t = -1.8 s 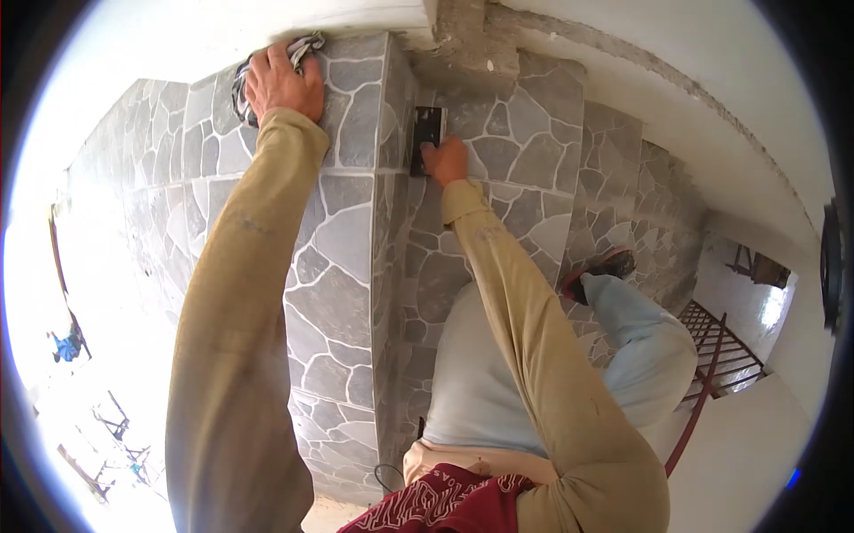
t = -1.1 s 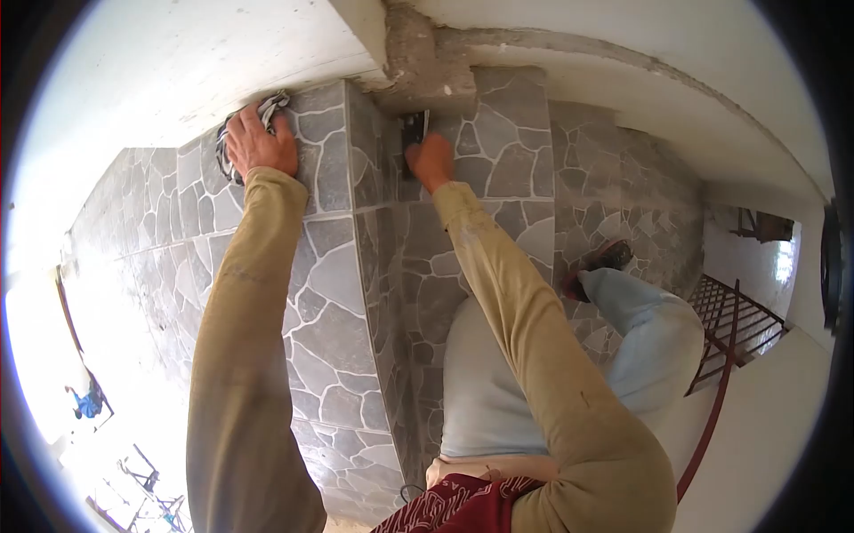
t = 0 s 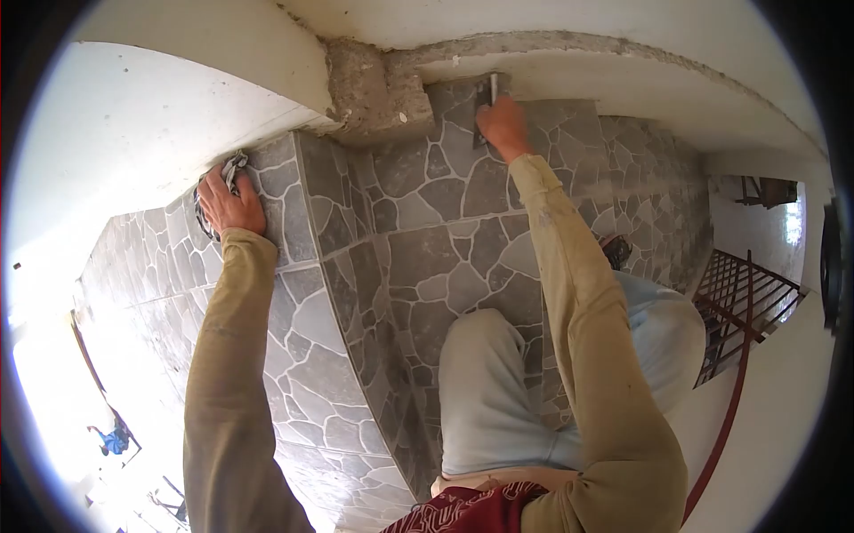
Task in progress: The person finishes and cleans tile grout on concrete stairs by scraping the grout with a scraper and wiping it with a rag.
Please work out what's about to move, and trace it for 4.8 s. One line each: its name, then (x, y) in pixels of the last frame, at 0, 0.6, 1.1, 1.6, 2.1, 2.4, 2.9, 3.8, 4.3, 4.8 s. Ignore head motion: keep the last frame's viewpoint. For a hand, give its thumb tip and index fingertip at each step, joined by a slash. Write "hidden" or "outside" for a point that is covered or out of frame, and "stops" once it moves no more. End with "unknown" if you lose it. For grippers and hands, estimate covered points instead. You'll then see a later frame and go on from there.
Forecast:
black and white striped rag: (222, 191) (228, 190) (227, 190) (227, 191) (230, 192) (228, 191) (236, 186) (221, 189) (222, 188) (208, 166)
flat metal scraper with white grip: (486, 107) (472, 160) (467, 116) (483, 83) (516, 62) (439, 65) (447, 126) (482, 107) (583, 127) (631, 219)
right hand: (469, 110)/(481, 116) (491, 155)/(484, 146) (477, 127)/(465, 118) (497, 91)/(493, 81) (507, 68)/(513, 64) (454, 72)/(454, 60) (445, 129)/(459, 135) (465, 107)/(474, 111) (579, 123)/(585, 126) (628, 236)/(624, 238)

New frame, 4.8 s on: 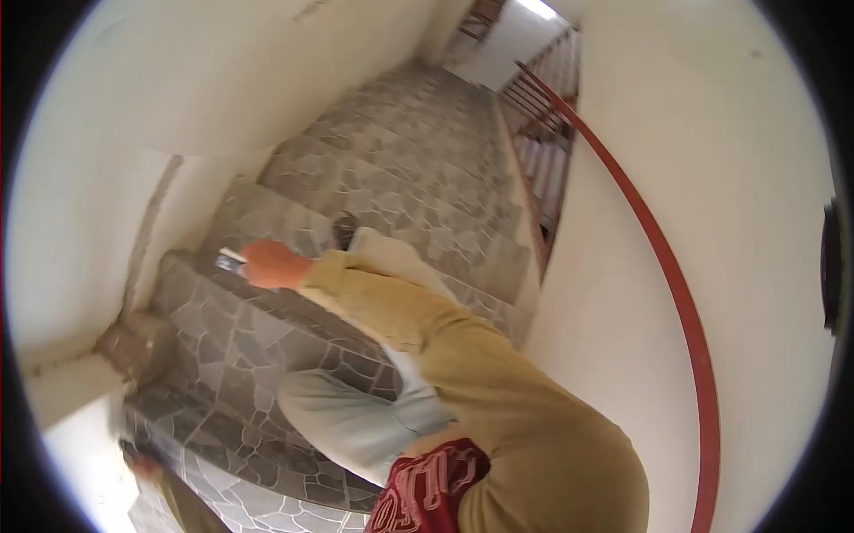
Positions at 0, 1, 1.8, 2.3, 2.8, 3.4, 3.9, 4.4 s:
black and white striped rag: (133, 454) (205, 476) (211, 396) (187, 493) (187, 493) (187, 493) (178, 486) (211, 484)
flat metal scraper with white grip: (233, 263) (270, 319) (332, 334) (376, 315) (407, 313) (363, 350) (379, 329) (391, 240)
left hand: (130, 445)/(124, 436) (210, 476)/(191, 475) (188, 460)/(184, 437) (224, 485)/(193, 500) (322, 428)/(297, 417) (208, 485)/(182, 489) (175, 474)/(165, 483) (205, 451)/(196, 470)
right hand: (241, 273)/(251, 270) (273, 317)/(293, 309) (322, 328)/(330, 329) (391, 331)/(382, 331) (419, 310)/(414, 315) (367, 352)/(369, 342) (383, 326)/(388, 324) (393, 239)/(407, 247)

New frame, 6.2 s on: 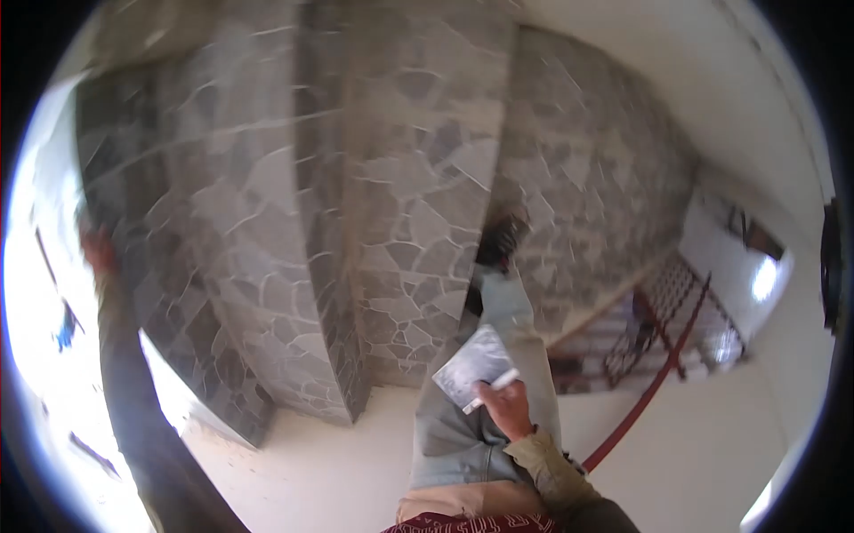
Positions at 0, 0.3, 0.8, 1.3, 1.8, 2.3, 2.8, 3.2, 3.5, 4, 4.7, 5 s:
black and white striped rag: (91, 229) (89, 234) (81, 238) (54, 144) (268, 425) (164, 379) (221, 426) (206, 446) (153, 378) (235, 430) (185, 396) (254, 411)
flat metal scraper with white grip: (475, 370) (395, 326) (202, 71) (196, 85) (191, 99) (222, 279) stops
left hand: (100, 224)/(81, 221) (98, 221)/(72, 213) (94, 233)/(68, 217) (61, 124)/(58, 114) (257, 436)/(247, 435) (181, 384)/(163, 375) (224, 432)/(218, 430) (217, 462)/(205, 456) (176, 385)/(158, 377) (257, 440)/(245, 438) (207, 400)/(207, 398) (260, 417)/(251, 413)
right hand: (473, 383)/(476, 386) (409, 353)/(401, 341) (231, 55)/(189, 59) (236, 45)/(203, 48) (209, 97)/(176, 105) (237, 270)/(204, 278) stops

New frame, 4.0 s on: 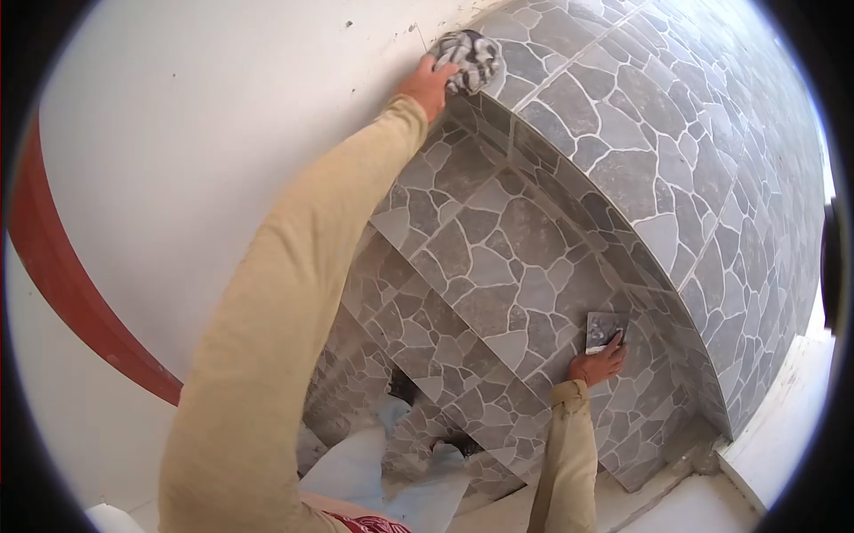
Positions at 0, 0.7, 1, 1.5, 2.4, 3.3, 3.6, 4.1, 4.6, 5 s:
black and white striped rag: (466, 61) (624, 219) (480, 158) (513, 192) (505, 187) (438, 168) (401, 249) (432, 102) (384, 174) (425, 116)
left hand: (433, 100)/(449, 80) (588, 228)/(589, 232) (474, 177)/(489, 170) (498, 195)/(518, 190) (485, 185)/(503, 176) (426, 196)/(425, 163) (386, 257)/(395, 231) (433, 124)/(443, 110) (376, 193)/(385, 182) (417, 148)/(431, 137)

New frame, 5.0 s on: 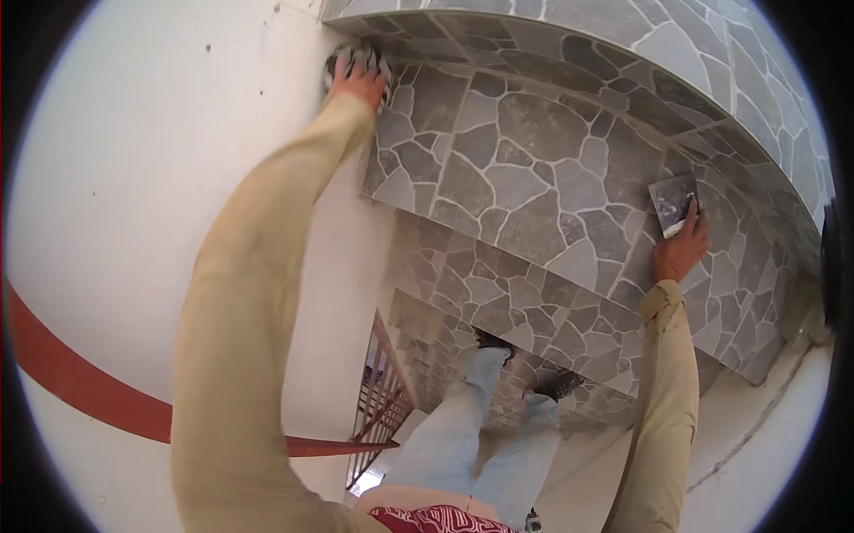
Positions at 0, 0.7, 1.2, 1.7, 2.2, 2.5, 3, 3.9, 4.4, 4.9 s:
black and white striped rag: (358, 72) (379, 64) (457, 100) (403, 81) (372, 181) (406, 81) (370, 135) (402, 147) (380, 167) (609, 358)
flat metal scraper with white grip: (674, 204) (675, 205) (674, 203) (674, 204) (674, 203) (674, 204) (676, 204) (676, 203) (689, 221) (609, 473)
left hand: (370, 106)/(379, 88) (384, 80)/(382, 57) (442, 95)/(442, 77) (416, 89)/(418, 68) (363, 182)/(371, 156) (389, 107)/(408, 77) (350, 159)/(363, 132) (415, 168)/(415, 141) (397, 179)/(392, 151) (577, 355)/(590, 343)
right hand: (677, 229)/(695, 199) (678, 226)/(695, 199) (677, 225)/(695, 195) (677, 229)/(696, 200) (677, 233)/(698, 203) (673, 231)/(691, 197) (677, 228)/(694, 198) (678, 229)/(694, 198) (681, 237)/(691, 221) (588, 487)/(595, 482)

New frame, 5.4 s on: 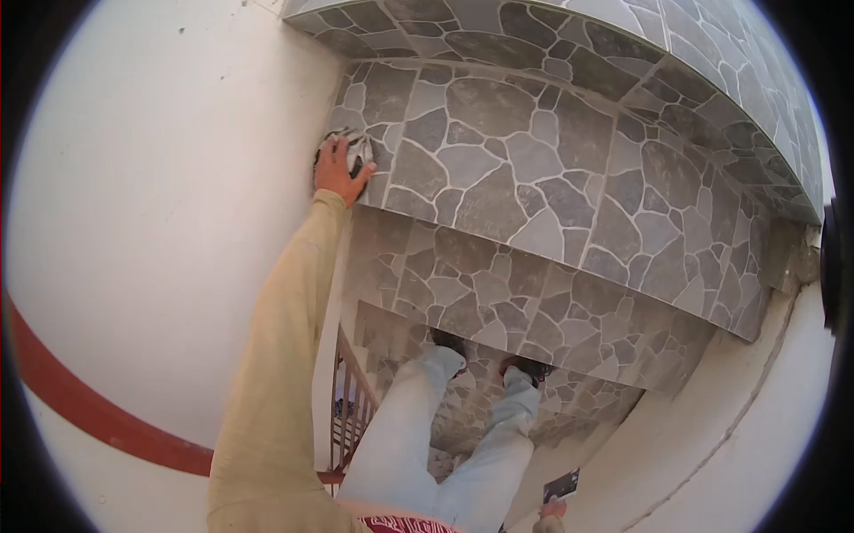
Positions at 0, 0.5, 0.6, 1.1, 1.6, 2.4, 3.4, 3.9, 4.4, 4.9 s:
black and white striped rag: (347, 155) (552, 138) (606, 241) (488, 149) (424, 200) (659, 362) (548, 106) (697, 391) (523, 178) (369, 142)
flat metal scraper with white grip: (560, 486) (541, 487) (550, 471) (516, 496) (520, 502) (540, 501) (541, 507) (575, 474) (550, 479) hidden
left hand: (371, 166)/(341, 136) (561, 153)/(567, 129) (611, 259)/(636, 263) (509, 174)/(520, 153) (426, 211)/(429, 202) (651, 350)/(651, 339) (584, 110)/(560, 83) (692, 389)/(701, 387) (538, 199)/(536, 179) (389, 148)/(383, 133)
right hand: (555, 494)/(559, 492) (535, 494)/(538, 494) (541, 483)/(544, 482) (507, 504)/(511, 505) (514, 510)/(516, 509) (534, 508)/(535, 506) (535, 512)/(533, 513) (566, 487)/(564, 489) (536, 488)/(536, 491) (671, 325)/(672, 287)

